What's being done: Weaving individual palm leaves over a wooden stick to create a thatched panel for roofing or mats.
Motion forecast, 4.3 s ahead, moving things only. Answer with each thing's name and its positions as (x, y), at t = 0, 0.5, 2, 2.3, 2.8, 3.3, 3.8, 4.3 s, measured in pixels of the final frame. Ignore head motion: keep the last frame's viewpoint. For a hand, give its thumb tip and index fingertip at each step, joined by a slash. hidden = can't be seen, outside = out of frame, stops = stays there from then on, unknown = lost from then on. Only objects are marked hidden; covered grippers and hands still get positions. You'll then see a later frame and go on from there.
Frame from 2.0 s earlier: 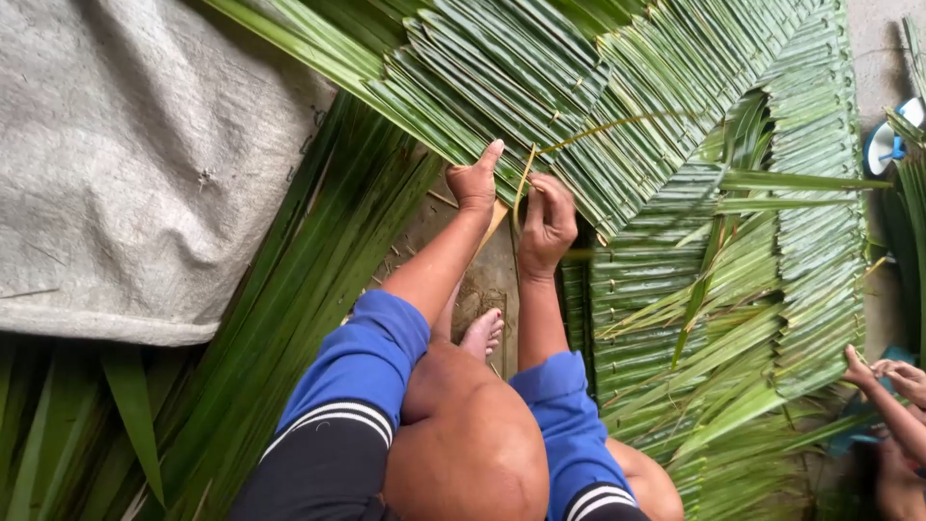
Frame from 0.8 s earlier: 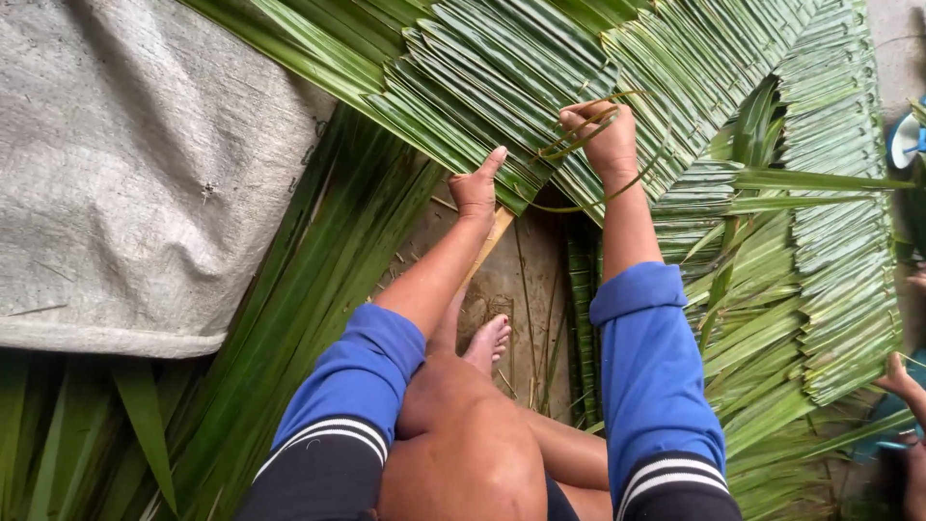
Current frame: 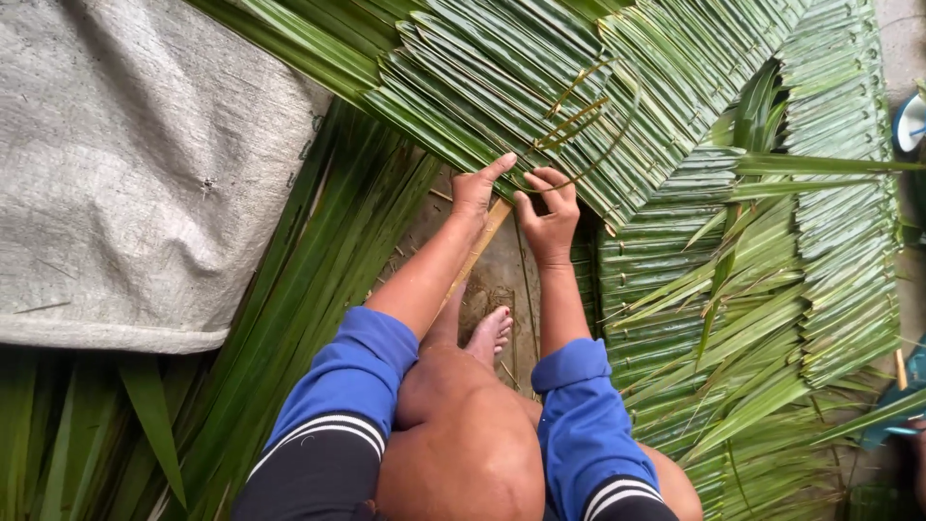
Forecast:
long thin stitching strip: (600, 123) (569, 150) (565, 142) (631, 181) (519, 202) (491, 144) (619, 145) (619, 145)
left hand: (512, 159)/(495, 164) (514, 162)/(500, 168) (514, 170)/(499, 178) (512, 168)/(498, 182) (513, 170)/(498, 189) (512, 162)/(496, 181) (421, 228)/(402, 200) (385, 235)/(374, 188)
right hand: (515, 193)/(525, 177) (500, 200)/(497, 209) (500, 201)/(500, 197) (490, 249)/(493, 243) (499, 211)/(494, 221) (489, 218)/(479, 237) (493, 277)/(506, 260) (465, 298)/(461, 291)

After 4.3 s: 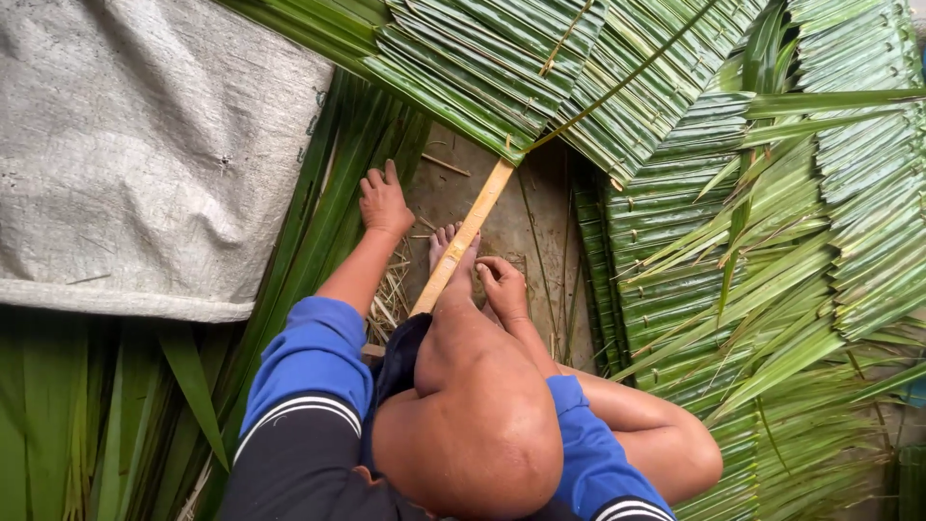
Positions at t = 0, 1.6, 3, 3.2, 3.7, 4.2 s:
small bunch of long green palm leaves: (354, 217) (782, 306) (539, 255) (532, 232) (509, 194) (502, 189)
left hand: (399, 211)/(386, 164) (458, 244)/(459, 203) (448, 191)/(443, 197) (420, 170)/(414, 180) (383, 125)/(375, 142) (385, 122)/(379, 132)
right hand: (479, 269)/(475, 263) (777, 304)/(781, 280) (480, 213)/(483, 182) (500, 218)/(500, 181) (531, 205)/(532, 176) (528, 209)/(530, 181)

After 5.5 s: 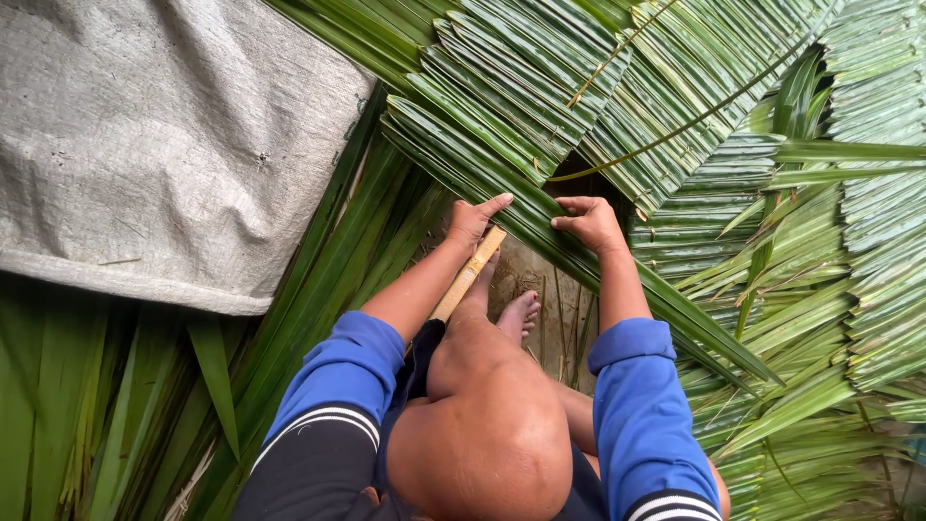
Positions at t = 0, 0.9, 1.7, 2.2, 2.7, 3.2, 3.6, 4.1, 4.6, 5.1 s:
small bunch of long green palm leaves: (535, 217) (539, 218) (541, 222) (534, 230) (513, 203) (431, 148) (391, 115) (363, 143) (376, 128) (379, 130)
left hand: (510, 196)/(496, 203) (507, 197)/(494, 203) (508, 200)/(493, 206) (511, 205)/(497, 210) (499, 196)/(494, 210) (444, 155)/(426, 164) (446, 145)/(418, 139) (419, 150)/(397, 146) (421, 142)/(412, 149) (428, 143)/(421, 155)
right hand: (549, 225)/(556, 202) (552, 224)/(560, 199) (530, 208)/(532, 211) (521, 200)/(524, 202) (522, 193)/(529, 190) (526, 198)/(532, 193) (524, 199)/(530, 193) (532, 200)/(532, 202) (543, 204)/(544, 197) (542, 203)/(540, 199)

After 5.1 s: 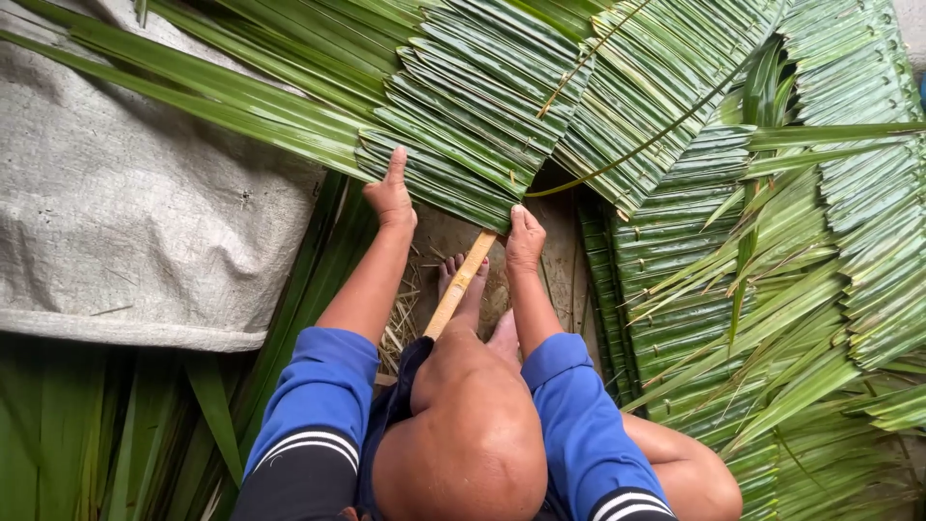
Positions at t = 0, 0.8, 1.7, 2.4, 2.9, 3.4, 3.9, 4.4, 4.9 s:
long thin stitching strip: (651, 142) (651, 142) (643, 124) (591, 138) (528, 215) (503, 280) (457, 306) (452, 305) (463, 292)
small bunch of long green palm leaves: (354, 148) (372, 124) (378, 116) (377, 117) (377, 126) stops
left hand: (403, 155)/(397, 168) (484, 162)/(469, 176) (493, 169)/(471, 175) (495, 170)/(475, 174) (496, 179)/(476, 183) (492, 178)/(474, 185) (493, 169)/(476, 178) stops
right hand: (522, 204)/(521, 201) (512, 176)/(520, 178) (533, 167)/(544, 166) (553, 85)/(560, 76) (555, 164)/(555, 161) (525, 174)/(525, 174) (516, 169)/(517, 170) (511, 170)/(513, 174) (511, 176)/(514, 177)

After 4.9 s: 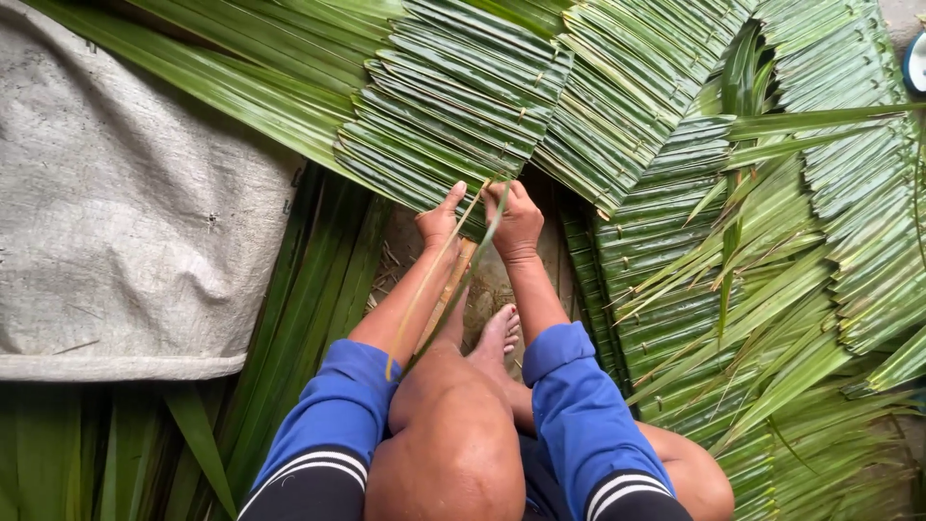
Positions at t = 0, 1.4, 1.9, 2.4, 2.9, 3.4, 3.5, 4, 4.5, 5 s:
palm thatch panel on a wooden stick: (451, 109) (432, 96) (436, 98) (436, 92) (443, 89) (436, 97) (443, 96) (451, 90) (455, 92) (453, 98)
long thin stitching strip: (394, 362) (347, 314) (393, 281) (336, 306) (380, 283) (422, 265) (441, 251) (459, 261) (470, 168) (528, 135)
small bunch of long green palm leaves: (342, 148) (317, 141) (314, 143) (315, 141) (318, 138) (320, 137) (327, 135) (345, 133) (351, 125) (353, 129)
left hand: (463, 188)/(446, 197) (439, 178)/(432, 183) (442, 172)/(435, 187) (445, 169)/(437, 182) (447, 173)/(439, 184) (450, 170)/(437, 181) (457, 168)/(441, 176) (467, 171)/(449, 179) stops
right hand: (483, 194)/(486, 195) (473, 229)/(471, 219) (456, 217)/(457, 218) (450, 214)/(455, 220) (453, 213)/(455, 214) (485, 215)/(487, 205) (477, 211)/(485, 198) (474, 204)/(474, 202) (472, 271)/(470, 275) (568, 163)/(581, 150)

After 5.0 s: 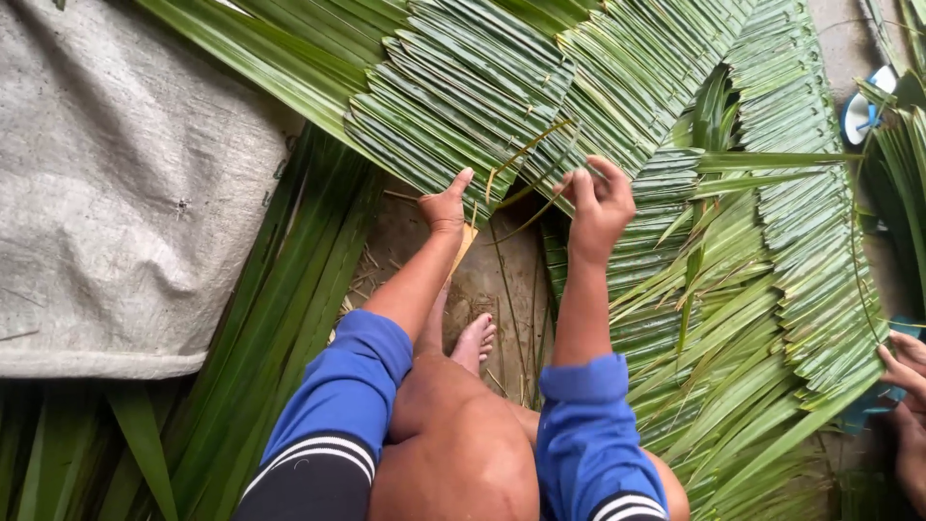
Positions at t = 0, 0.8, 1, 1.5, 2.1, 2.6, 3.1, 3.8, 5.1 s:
long thin stitching strip: (543, 142) (541, 145) (538, 143) (534, 155) (527, 157) (526, 166) (527, 174) (508, 166) (537, 163)
left hand: (469, 179)/(444, 183) (472, 176)/(450, 179) (473, 174)/(452, 177) (481, 192)/(462, 191) (486, 192)/(472, 197) (490, 185)/(476, 194) (492, 181)/(477, 192) (484, 186)/(470, 192) (489, 183)/(470, 196)
right hand: (580, 171)/(593, 159) (520, 126)/(518, 124) (519, 127)/(516, 126) (504, 198)/(502, 190) (479, 206)/(479, 207) (477, 214)/(483, 207) (483, 223)/(483, 235) (479, 204)/(479, 201) (472, 240)/(474, 241)

